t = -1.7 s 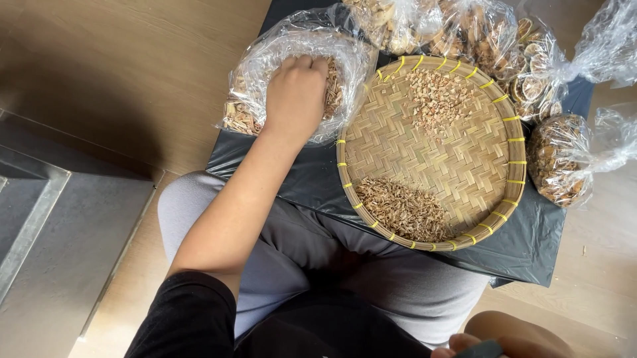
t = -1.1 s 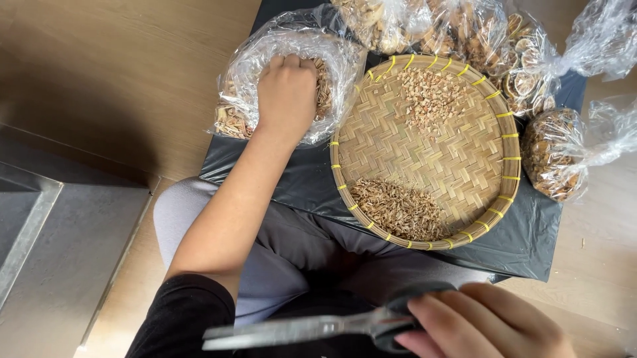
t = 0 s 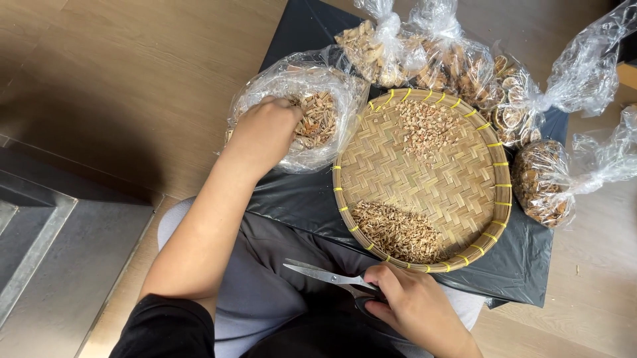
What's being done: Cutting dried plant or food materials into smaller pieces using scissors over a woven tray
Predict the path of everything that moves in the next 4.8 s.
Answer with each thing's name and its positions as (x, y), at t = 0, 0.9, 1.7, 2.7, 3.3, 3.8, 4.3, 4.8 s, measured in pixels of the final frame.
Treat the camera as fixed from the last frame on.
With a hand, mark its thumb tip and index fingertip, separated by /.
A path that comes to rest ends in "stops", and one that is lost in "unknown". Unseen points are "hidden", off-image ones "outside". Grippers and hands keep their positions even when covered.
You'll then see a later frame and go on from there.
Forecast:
black-handled scissors: (345, 281) (426, 244) (449, 212) (439, 157) stops
small dried root sliver: hidden hidden (304, 102) (426, 121) (423, 126) (421, 126) (422, 131) (420, 133)
left hand: (285, 128)/(292, 122) (301, 115)/(299, 111) (304, 114)/(302, 96) (422, 127)/(423, 114) (424, 127)/(418, 116) (420, 123)/(417, 125) (420, 131)/(418, 133) (418, 132)/(415, 134)
right hand: (371, 307)/(372, 280) (438, 277)/(454, 241) (454, 244)/(473, 213) (434, 180)/(438, 159) (432, 184)/(437, 164) (433, 183)/(438, 164) (431, 183)/(434, 167) (433, 182)/(434, 169)

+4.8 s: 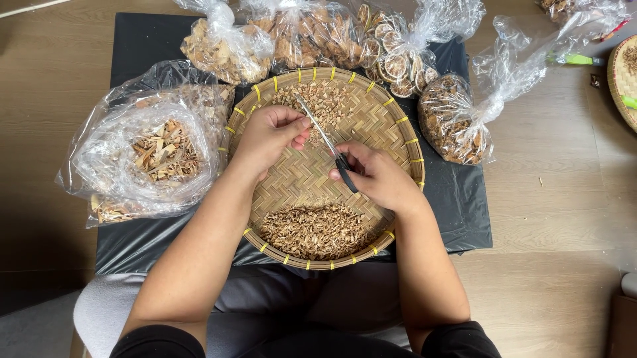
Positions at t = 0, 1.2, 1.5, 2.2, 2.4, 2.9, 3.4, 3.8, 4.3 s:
right hand: (334, 175)/(335, 157) (336, 171)/(333, 164) (335, 173)/(335, 162) (331, 171)/(331, 170) (333, 170)/(332, 171) (336, 168)/(332, 172) (336, 170)/(334, 174) (335, 173)/(336, 169) (336, 176)/(337, 166)

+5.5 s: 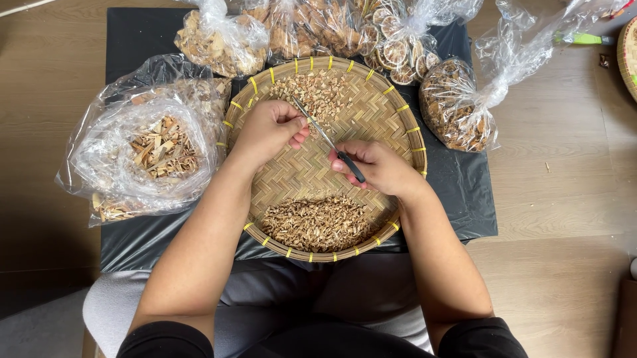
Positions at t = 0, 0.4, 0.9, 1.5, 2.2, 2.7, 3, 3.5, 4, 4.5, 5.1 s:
black-handled scissors: (330, 143) (332, 147) (332, 146) (333, 147) (333, 147) (332, 147) (333, 147) (333, 149) (338, 132) stops
left hand: (301, 121)/(303, 124) (308, 129)/(311, 128) (304, 129)/(307, 130) (303, 122)/(305, 124) (304, 124)/(306, 128) (305, 126)/(307, 129) (306, 127)/(309, 131) (305, 129)/(307, 134) (298, 124)/(299, 117) (293, 113)/(313, 101) (155, 148)/(150, 151)
right hand: (333, 165)/(332, 166) (331, 169)/(332, 165) (331, 167)/(331, 167) (331, 170)/(333, 164) (332, 168)/(330, 165) (331, 168)/(331, 166) (331, 165)/(332, 168) (332, 170)/(333, 170) (337, 162)/(340, 146) (335, 160)/(343, 131) (338, 160)/(344, 131)

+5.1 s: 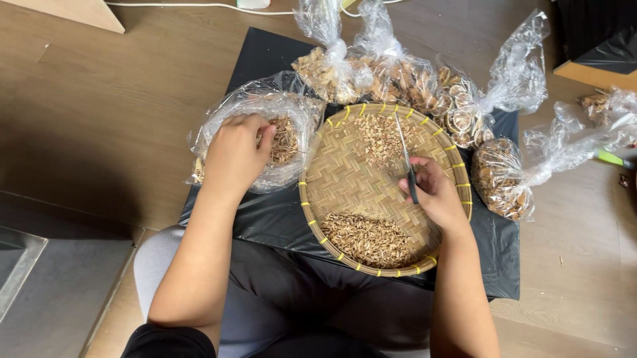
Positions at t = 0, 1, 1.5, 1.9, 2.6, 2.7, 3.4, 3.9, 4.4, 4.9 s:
left hand: (273, 129)/(267, 130) (288, 148)/(287, 131) (252, 140)/(267, 113) (278, 168)/(279, 151) (292, 179)/(296, 155) (291, 171)/(297, 148) (294, 156)/(303, 147) (282, 152)/(291, 147) (260, 140)/(275, 136) (284, 175)/(281, 165)

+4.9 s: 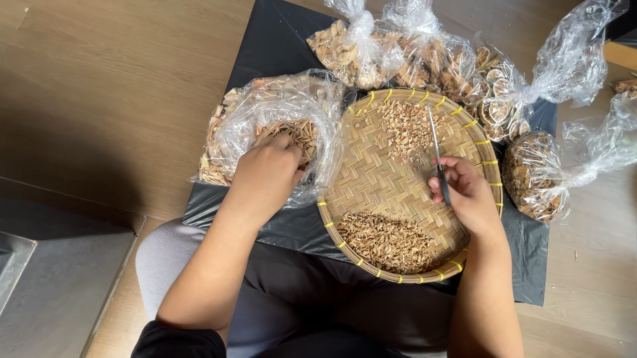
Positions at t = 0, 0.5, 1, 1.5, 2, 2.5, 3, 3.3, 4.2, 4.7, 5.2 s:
black-handled scissors: (439, 159) (439, 157) (438, 158) (435, 159) (433, 160) (460, 152) (459, 131) (438, 130) (441, 126) (448, 123) (473, 132)
flat pale dried root slice: hidden hidden (292, 133) (288, 131) (279, 117) (400, 156) (436, 136) (427, 142) (422, 145) (418, 141) (414, 134)
left hand: (297, 174)/(294, 163) (298, 164)/(298, 154) (287, 150)/(282, 140) (276, 139)/(279, 135) (271, 129)/(270, 126) (386, 160)/(384, 153) (423, 145)/(424, 137) (418, 150)/(418, 146) (419, 149)/(424, 139) (415, 138)/(413, 131) (415, 132)/(413, 128)
right hand: (430, 181)/(435, 161) (429, 180)/(434, 161) (429, 180)/(434, 161) (428, 182)/(432, 161) (423, 185)/(429, 169) (444, 179)/(446, 157) (438, 156)/(453, 127) (431, 162)/(441, 132) (431, 156)/(444, 128) (432, 152)/(447, 124) (449, 163)/(477, 137)

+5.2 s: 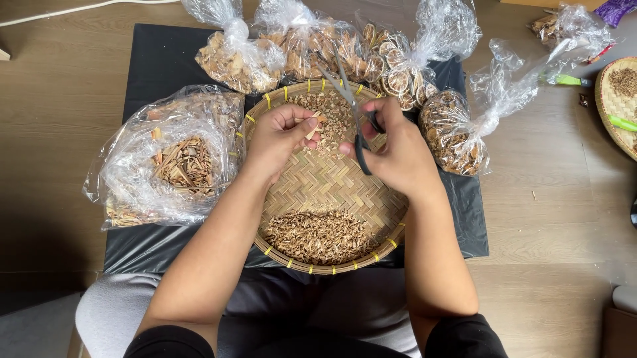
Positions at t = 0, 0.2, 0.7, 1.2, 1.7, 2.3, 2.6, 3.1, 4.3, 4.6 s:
black-handled scissors: (355, 109) (343, 141) (342, 149) (338, 154) (339, 161) (340, 162) (339, 161) (342, 158) stops
flat pale dried root slice: (315, 124) (313, 128) (314, 138) (310, 140) (311, 143) (309, 144) (312, 147) (311, 135) stops
left hand: (313, 122)/(313, 118) (312, 121)/(314, 119) (318, 130)/(319, 129) (312, 129)/(314, 129) (309, 135)/(311, 134) (308, 135)/(309, 135) (311, 140)/(313, 137) (309, 128)/(311, 127) (316, 129)/(315, 131) (316, 129)/(316, 131)
right hand: (338, 147)/(365, 113) (332, 174)/(354, 145) (332, 179)/(350, 155) (333, 181)/(347, 164) (332, 184)/(346, 171) (334, 184)/(345, 174) (332, 186)/(345, 173) (332, 182)/(345, 170) stops

